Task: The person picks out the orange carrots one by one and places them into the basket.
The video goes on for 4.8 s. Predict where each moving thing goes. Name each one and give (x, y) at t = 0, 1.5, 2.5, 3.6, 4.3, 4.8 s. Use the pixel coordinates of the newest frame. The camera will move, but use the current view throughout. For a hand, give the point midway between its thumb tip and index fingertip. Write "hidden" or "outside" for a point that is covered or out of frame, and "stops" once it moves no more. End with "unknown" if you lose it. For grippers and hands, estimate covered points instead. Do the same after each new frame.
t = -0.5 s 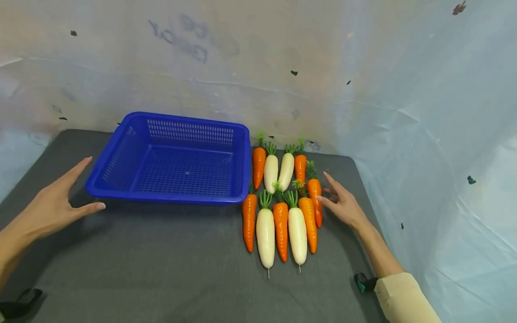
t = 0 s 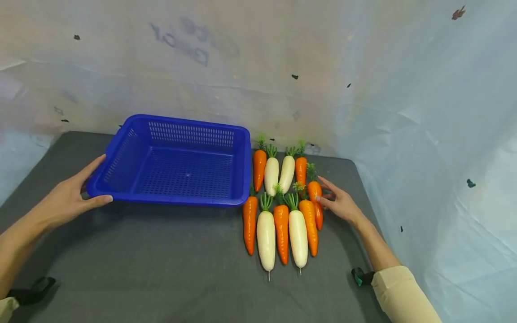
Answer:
orange carrot: (316, 202) (322, 197) (309, 176) (265, 161) (239, 150) (220, 148)
left hand: (103, 177) (111, 168) stops
right hand: (314, 188) (316, 184) (304, 162) (257, 144) (230, 137) (211, 135)

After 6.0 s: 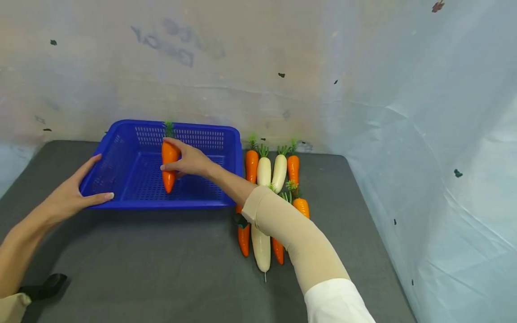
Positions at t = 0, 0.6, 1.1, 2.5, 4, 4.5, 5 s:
orange carrot: (170, 164) (152, 169) (141, 175) (138, 177) stops
right hand: (158, 153) (139, 158) (130, 167) (153, 153) (241, 157) (273, 174) (296, 191)

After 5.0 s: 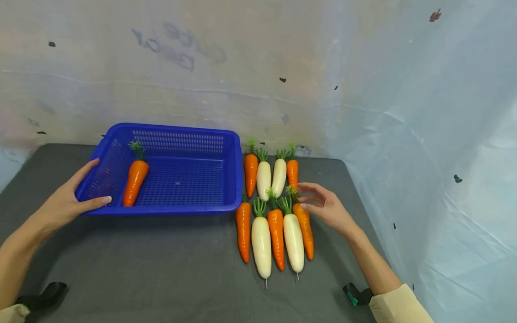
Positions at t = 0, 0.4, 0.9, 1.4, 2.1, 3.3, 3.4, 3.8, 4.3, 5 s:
light orange carrot: (305, 228) (305, 228) (305, 228) (305, 228) (308, 223) (297, 194) (295, 191) (279, 183) (251, 182) (222, 173)
right hand: (297, 196) (303, 207) (298, 217) (297, 216) (302, 211) (294, 180) (291, 178) (274, 170) (244, 169) (213, 160)

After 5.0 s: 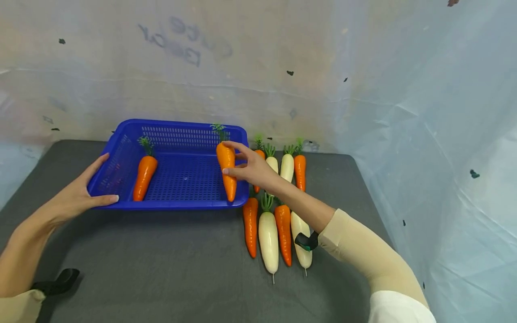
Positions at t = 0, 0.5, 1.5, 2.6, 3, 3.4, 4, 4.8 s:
light orange carrot: (228, 169) (206, 170) (176, 170) (162, 178) stops
right hand: (219, 156) (196, 157) (165, 158) (153, 169) (154, 168) (157, 162) (177, 154) (228, 145)

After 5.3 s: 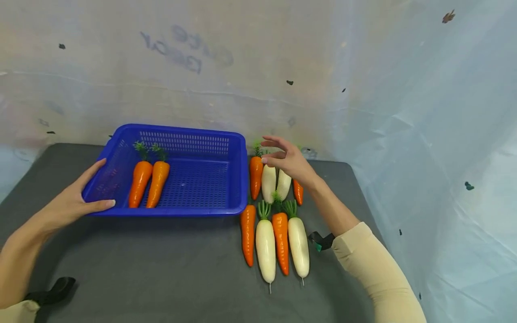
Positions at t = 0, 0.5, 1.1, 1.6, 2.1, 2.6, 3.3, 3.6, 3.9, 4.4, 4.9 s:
orange carrot: (298, 184) (298, 184) (298, 184) (298, 184) (298, 182) (299, 182) (303, 179) (303, 180) (300, 178) (285, 177) (264, 170)
right hand: (258, 149) (279, 154) (296, 161) (297, 170) (293, 171) (292, 172) (298, 168) (299, 166) (295, 165) (280, 163) (258, 156)

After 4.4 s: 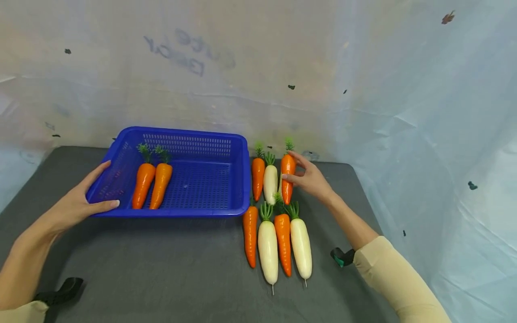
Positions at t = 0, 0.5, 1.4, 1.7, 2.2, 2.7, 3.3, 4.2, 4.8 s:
orange carrot: (288, 177) (266, 170) (229, 168) (218, 168) (203, 173) (190, 176) (180, 183) (176, 185) (176, 185)
right hand: (282, 164) (260, 157) (221, 154) (209, 154) (194, 159) (182, 163) (171, 173) (174, 171) (195, 152)

